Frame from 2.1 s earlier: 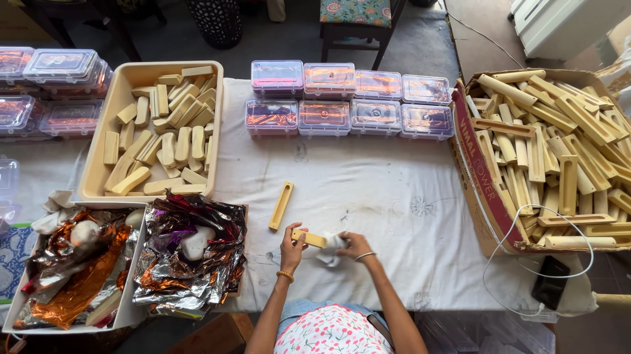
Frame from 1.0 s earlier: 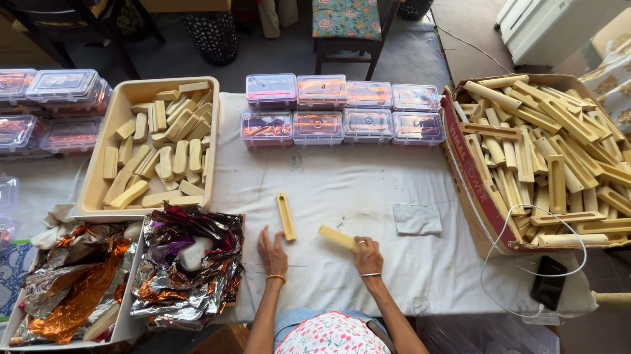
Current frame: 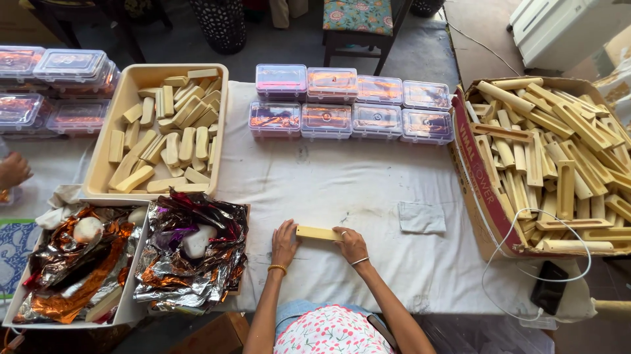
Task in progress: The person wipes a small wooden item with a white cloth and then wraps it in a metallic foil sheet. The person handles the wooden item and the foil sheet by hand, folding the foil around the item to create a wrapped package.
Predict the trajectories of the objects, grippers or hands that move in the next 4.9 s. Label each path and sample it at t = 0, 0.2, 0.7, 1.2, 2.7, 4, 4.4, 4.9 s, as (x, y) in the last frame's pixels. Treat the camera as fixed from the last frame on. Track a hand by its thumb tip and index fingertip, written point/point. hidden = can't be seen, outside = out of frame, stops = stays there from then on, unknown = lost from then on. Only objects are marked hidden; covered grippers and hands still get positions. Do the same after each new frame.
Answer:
grooved wooden piece: (318, 232) (318, 233) (349, 210) stops
grooved wooden piece: (318, 236) (318, 237) (331, 224) stops
metallic foil sheet: hidden hidden hidden (192, 216) (225, 227) (306, 246) (296, 252) (305, 258)
left hand: (298, 242)/(296, 223) (297, 243)/(296, 224) (205, 321)/(191, 304) unknown
right hand: (334, 243)/(334, 230) (335, 243)/(334, 231) (315, 228)/(325, 205) (204, 231)/(202, 216) (265, 231)/(269, 226) (326, 259)/(329, 247) (316, 265)/(320, 256) (339, 244)/(341, 240)

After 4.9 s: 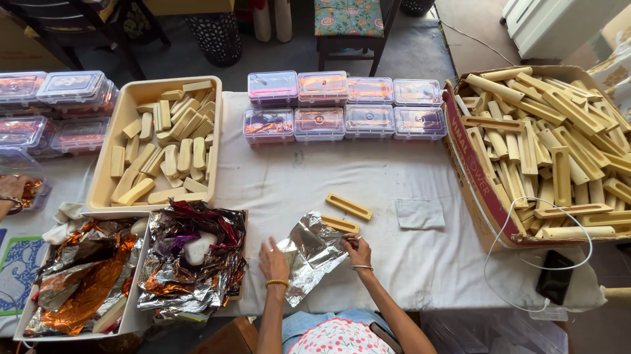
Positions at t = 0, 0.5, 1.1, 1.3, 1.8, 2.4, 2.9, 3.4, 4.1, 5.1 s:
grooved wooden piece: (348, 206) (348, 206) (348, 206) (348, 206) (348, 206) (348, 206) (348, 206) (346, 206) (335, 218) (344, 199)
grooved wooden piece: (336, 223) (336, 223) (336, 223) (336, 223) (336, 223) (336, 223) (336, 223) (336, 223) (334, 224) (342, 203)
metallic foil sheet: (311, 255) (312, 258) (313, 258) (311, 258) (313, 264) (314, 266) (312, 266) (309, 266) (312, 264) (331, 243)
left hand: (286, 253)/(271, 237) (304, 232)/(300, 229) (301, 226)/(294, 226) (301, 227)/(293, 221) (298, 234)/(290, 226) (304, 245)/(305, 238) (325, 264)/(317, 236) (325, 263)/(317, 237) (328, 262)/(320, 235) (345, 237)/(339, 225)
right hand: (343, 239)/(345, 235) (341, 237)/(338, 240) (345, 236)/(343, 240) (343, 238)/(343, 239) (340, 243)/(340, 242) (340, 244)/(338, 241) (344, 241)/(344, 238) (349, 212)/(352, 199) (343, 231)/(346, 214) (349, 215)/(357, 202)

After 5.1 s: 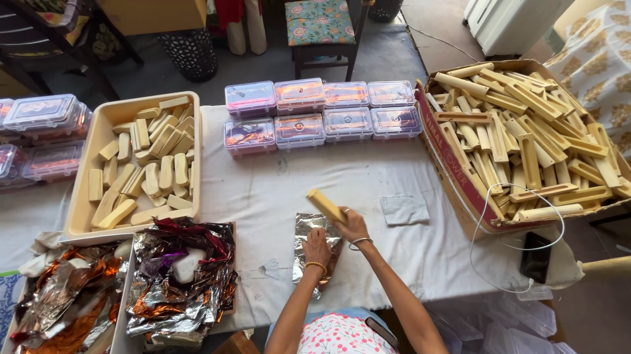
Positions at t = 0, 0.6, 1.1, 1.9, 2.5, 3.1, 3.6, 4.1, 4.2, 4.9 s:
grooved wooden piece: (326, 205) (314, 220) (321, 224) (329, 229) (324, 228) (322, 228) (321, 231) (320, 233) (319, 234) hidden
grooved wooden piece: (324, 208) (314, 225) (321, 229) (328, 233) (324, 232) (322, 232) (321, 235) (319, 237) (319, 238) hidden
metallic foil sheet: (317, 249) (314, 250) (317, 260) (325, 258) (324, 259) stops
left hand: (331, 241)/(323, 230) (334, 247)/(325, 240) (315, 226)/(311, 213) (313, 235)/(317, 221) (308, 230)/(314, 220) (311, 233)/(312, 221) (312, 229)/(310, 225) (311, 230)/(300, 225) (311, 232)/(297, 223) (311, 247)/(304, 233)
right hand: (331, 219)/(339, 206) (327, 227)/(325, 215) (327, 227)/(329, 217) (331, 262)/(330, 251) (333, 233)/(329, 213) (332, 232)/(329, 220) (331, 231)/(332, 223) (333, 234)/(333, 227) (333, 235)/(333, 226) (330, 241)/(331, 218)

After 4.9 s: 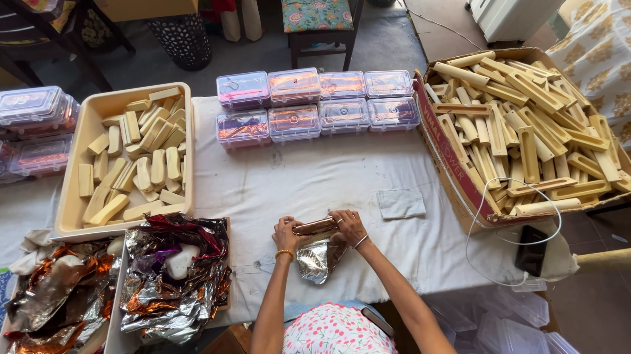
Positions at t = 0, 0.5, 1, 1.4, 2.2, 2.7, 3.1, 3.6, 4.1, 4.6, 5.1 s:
metallic foil sheet: (318, 250) (318, 247) (316, 246) (315, 245) (314, 245) (314, 242) (311, 239) (314, 234) (314, 233) (311, 237) (309, 236)
left hand: (310, 238)/(303, 225) (309, 243)/(303, 226) (303, 236)/(298, 222) (303, 233)/(298, 219) (301, 235)/(297, 221) (297, 235)/(278, 216) (297, 236)/(277, 216) (309, 226)/(299, 230) (309, 222)/(302, 225) (340, 271)/(337, 248) (341, 269)/(323, 237)
right hand: (329, 233)/(330, 210) (329, 232)/(326, 217) (332, 227)/(327, 217) (331, 227)/(327, 216) (321, 230)/(326, 217) (324, 235)/(329, 219) (327, 232)/(329, 216) (324, 232)/(328, 211) (320, 230)/(326, 216) (321, 231)/(327, 218) (321, 236)/(323, 226)

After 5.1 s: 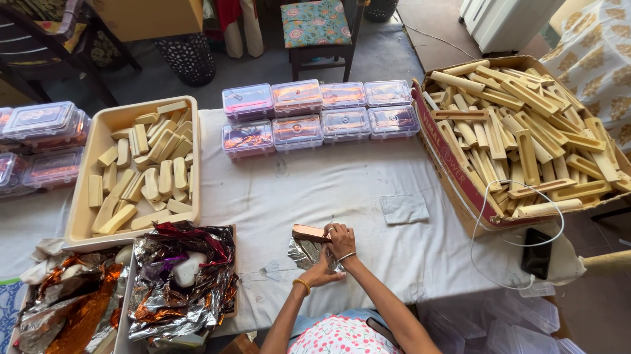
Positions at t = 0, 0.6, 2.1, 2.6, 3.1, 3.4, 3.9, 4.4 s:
metallic foil sheet: (313, 243) (309, 244) (310, 242) (309, 238) (311, 226) (318, 230) stops
left hand: (344, 276)/(326, 243) (336, 265)/(313, 236) (333, 272)/(314, 235) (334, 278)/(314, 244) (314, 239)/(311, 228) (310, 228)/(313, 214) (306, 229)/(310, 222) (306, 228)/(309, 225)
right hand: (324, 243)/(326, 232) (321, 243)/(325, 234) (322, 245)/(322, 230) (324, 243)/(321, 230) (327, 224)/(321, 216) (325, 225)/(320, 216) (322, 229)/(322, 218) (323, 235)/(320, 223)

